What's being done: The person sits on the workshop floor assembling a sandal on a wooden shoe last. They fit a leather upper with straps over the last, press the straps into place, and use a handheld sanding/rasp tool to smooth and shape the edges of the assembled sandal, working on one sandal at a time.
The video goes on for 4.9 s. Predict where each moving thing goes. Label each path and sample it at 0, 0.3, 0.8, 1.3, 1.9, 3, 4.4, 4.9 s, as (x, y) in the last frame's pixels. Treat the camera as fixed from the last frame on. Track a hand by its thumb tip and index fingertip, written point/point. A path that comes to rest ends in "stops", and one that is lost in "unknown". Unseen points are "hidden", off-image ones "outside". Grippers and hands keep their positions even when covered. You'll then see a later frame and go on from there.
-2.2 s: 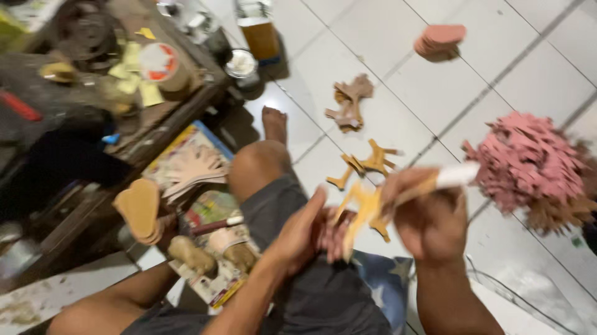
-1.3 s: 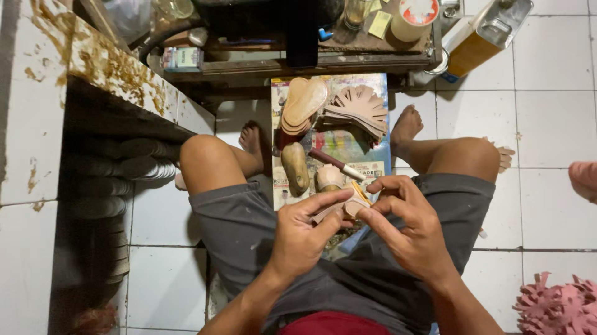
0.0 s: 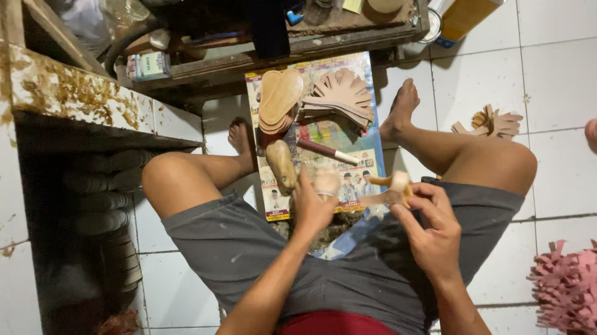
tan leather heel strap: (392, 191) (358, 200) (336, 185) (326, 186) (318, 198) (321, 202) (234, 189) (236, 193)
wooden last with beige sandal upper: (325, 186) (317, 178) (312, 186) (313, 179) (295, 200) (302, 196) (242, 199) (243, 201)
left hand: (334, 197)/(303, 161) (310, 172)/(311, 160) (325, 208)/(318, 173) (295, 185)/(304, 169) (308, 219)/(299, 189) (310, 224)/(299, 189) (243, 202)/(232, 193) (245, 201)/(236, 193)
right hand: (396, 207)/(401, 198) (366, 221)/(370, 208) (338, 221)/(351, 189) (337, 204)/(348, 173) (323, 232)/(332, 201) (335, 221)/(344, 193) (239, 192)/(246, 185) (240, 192)/(246, 182)

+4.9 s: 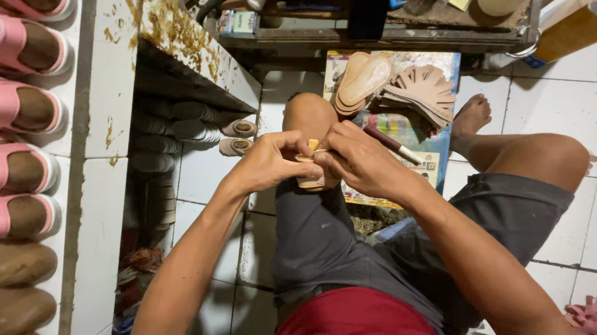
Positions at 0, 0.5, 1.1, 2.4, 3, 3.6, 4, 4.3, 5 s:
tan leather heel strap: (312, 162) (323, 180) (324, 196) (349, 188) (323, 175) (325, 180) (325, 182) (327, 171) (354, 172)
wooden last with beige sandal upper: (315, 171) (331, 181) (334, 194) (349, 166) (351, 165) (331, 172) (329, 182) (330, 182) (355, 143)
left hand: (317, 171)/(309, 162) (320, 203)/(315, 181) (319, 212)/(306, 203) (315, 189)/(350, 186) (331, 197)/(313, 184) (323, 194)/(307, 186) (323, 199)/(312, 191) (322, 199)/(318, 182) (339, 174)/(335, 130)
right hand: (319, 162)/(325, 154) (326, 198)/(338, 141) (331, 188)/(323, 170) (333, 134)/(329, 147) (352, 175)/(347, 127) (326, 164)/(323, 153) (345, 188)/(326, 172) (347, 199)/(331, 187) (376, 168)/(365, 132)

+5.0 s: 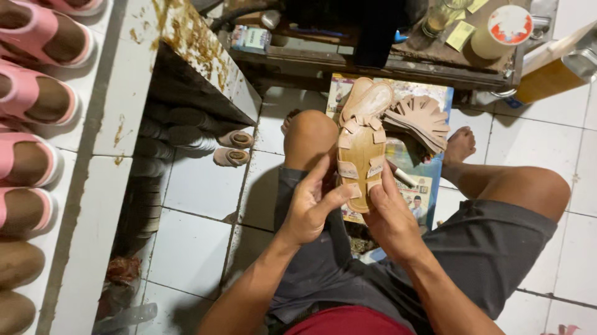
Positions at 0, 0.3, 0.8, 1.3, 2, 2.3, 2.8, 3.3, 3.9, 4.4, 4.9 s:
tan leather heel strap: (359, 191) (361, 196) (368, 276) (361, 296) (369, 223) (372, 197) (372, 197) (372, 197) (373, 205) (311, 176) (308, 167)
wooden last with beige sandal upper: (361, 163) (364, 169) (367, 250) (360, 273) (372, 196) (379, 192) (379, 192) (379, 192) (374, 185) (316, 154) (314, 144)
maroon and white tubular tool: (396, 171) (396, 171) (396, 171) (396, 171) (396, 171) (396, 171) (396, 171) (396, 171) (402, 189) (337, 167) (337, 168)
left hand: (346, 192)/(342, 149) (357, 203)/(344, 156) (359, 241)/(369, 222) (364, 249)/(366, 251) (396, 185)/(399, 155) (401, 185)/(395, 149) (373, 204)/(371, 185) (362, 196)/(357, 182) (386, 181)/(383, 146) (314, 132)/(314, 114) (308, 123)/(310, 106)
right hand: (380, 189)/(369, 153) (369, 196)/(373, 161) (386, 245)/(374, 219) (383, 262)/(374, 237) (413, 209)/(416, 192) (412, 197)/(415, 183) (412, 197)/(413, 183) (404, 201)/(406, 188) (397, 192)/(390, 184) (352, 168)/(332, 167) (340, 183)/(340, 160)

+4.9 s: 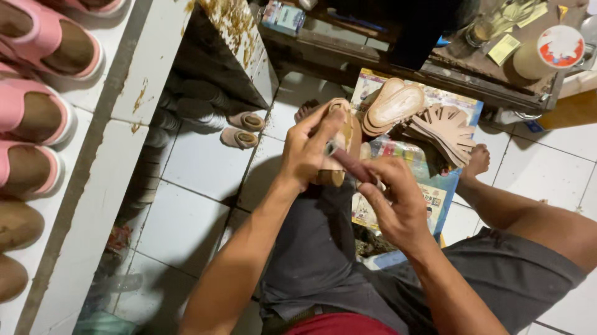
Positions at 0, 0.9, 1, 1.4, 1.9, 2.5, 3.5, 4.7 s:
tan leather heel strap: (330, 165) (338, 178) (334, 176) (336, 176) (337, 175) (340, 179) (333, 191) hidden
wooden last with beige sandal upper: (340, 141) (349, 147) (347, 147) (347, 148) (346, 152) (348, 157) (346, 163) (349, 149)
maroon and white tubular tool: (360, 170) (351, 170) (370, 175) (363, 183) (380, 191) (393, 163) (368, 156) (395, 160)
left hand: (339, 119)/(341, 101) (353, 126)/(353, 112) (354, 126)/(354, 110) (352, 127)/(355, 112) (346, 125)/(351, 116) (350, 130)/(355, 121) (353, 174)/(365, 136) (358, 175)/(369, 126)
right hand: (362, 187)/(367, 164) (369, 185)/(368, 164) (372, 185)/(371, 164) (366, 192)/(368, 173) (381, 195)/(385, 175) (394, 173)/(400, 152) (383, 172)/(384, 150) (389, 168)/(392, 147)

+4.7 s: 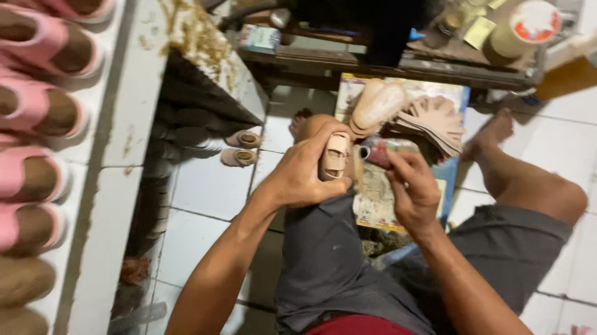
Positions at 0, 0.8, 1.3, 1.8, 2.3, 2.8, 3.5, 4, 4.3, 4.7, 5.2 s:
tan leather heel strap: hidden hidden hidden hidden (360, 148) (336, 144) (335, 144) (331, 141) (317, 138) (320, 141) (323, 146)
wooden last with beige sandal upper: (335, 156) (344, 171) (342, 177) (341, 169) (360, 178) (343, 174) (343, 175) (337, 172) (320, 166) stops
maroon and white tubular tool: (384, 159) (368, 177) (377, 179) (399, 181) (404, 134) (391, 193) (388, 195) (383, 213) (398, 178) (364, 190) (373, 182)
left hand: (347, 181)/(350, 132) (349, 193)/(353, 143) (349, 196)/(357, 152) (352, 189)/(358, 143) (344, 154)/(360, 144) (335, 147)/(346, 148) (333, 146)/(346, 148) (329, 144)/(348, 149) (299, 142)/(311, 127) (318, 138)/(305, 121) (319, 143)/(310, 124)
right hand: (379, 169)/(377, 149) (375, 181)/(375, 163) (378, 187)/(376, 165) (392, 181)/(398, 154) (403, 155)/(417, 127) (398, 202)/(395, 181) (392, 199)/(387, 183) (384, 210)/(383, 193) (397, 188)/(395, 165) (370, 193)/(360, 173) (375, 190)/(369, 169)

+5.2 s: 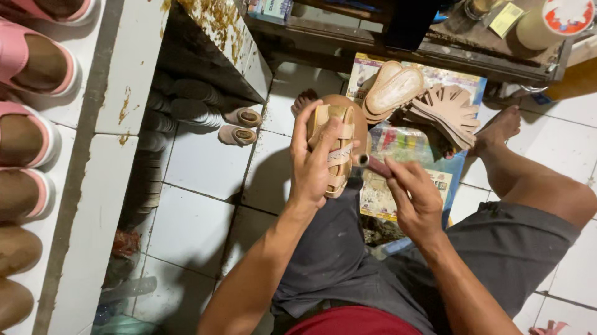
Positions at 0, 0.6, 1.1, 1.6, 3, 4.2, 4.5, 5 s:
tan leather heel strap: (336, 128) (340, 126) (340, 134) (340, 134) hidden (245, 154) stops
wooden last with beige sandal upper: (335, 151) (340, 155) (337, 157) (337, 156) (222, 169) (237, 153) stops
maroon and white tubular tool: (383, 170) (356, 142) (384, 146) (389, 145) (465, 169) (408, 143) (415, 153) hidden
bare wooden shoe last: (368, 157) (368, 157) (368, 157) (368, 157) (368, 157) (368, 157) (374, 172) (453, 168)
tan insole: (395, 90) (395, 90) (395, 90) (395, 90) (395, 90) (403, 90) (378, 85) (371, 140)
left hand: (333, 125)/(323, 104) (338, 128)/(332, 106) (340, 130)/(333, 110) (339, 128)/(332, 110) (233, 165)/(233, 151) (423, 67)/(421, 43) (420, 84)/(425, 56) (389, 161)/(384, 146)
right hand: (385, 179)/(382, 157) (372, 158)/(372, 135) (385, 154)/(385, 132) (394, 156)/(395, 131) (458, 172)/(455, 167) (399, 147)/(421, 121) (358, 156)/(373, 138) (437, 190)/(459, 169)

